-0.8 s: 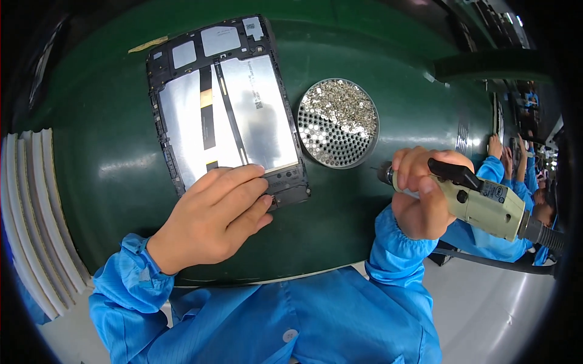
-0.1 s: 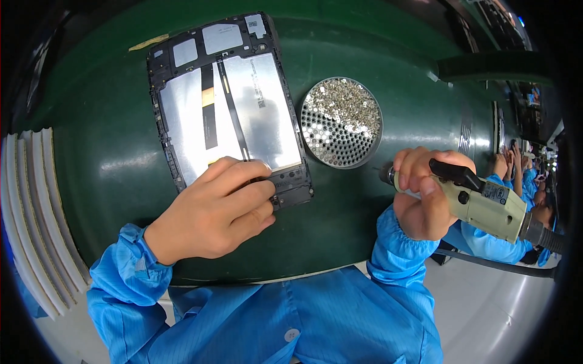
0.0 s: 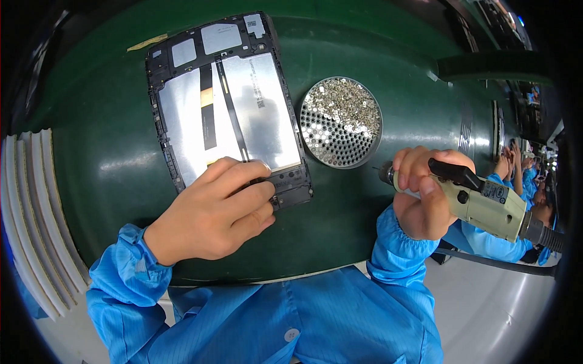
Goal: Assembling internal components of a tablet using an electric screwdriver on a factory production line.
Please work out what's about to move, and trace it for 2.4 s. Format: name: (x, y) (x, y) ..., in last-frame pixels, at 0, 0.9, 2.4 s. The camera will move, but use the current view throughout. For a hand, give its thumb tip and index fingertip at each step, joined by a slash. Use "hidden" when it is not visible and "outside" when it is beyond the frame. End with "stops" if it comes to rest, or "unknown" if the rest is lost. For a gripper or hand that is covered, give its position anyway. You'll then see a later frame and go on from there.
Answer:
long thin black flex cable: (233, 114) (215, 121) (234, 118)
left hand: (263, 220)/(262, 208) (247, 218)/(255, 209) (267, 229)/(271, 207)

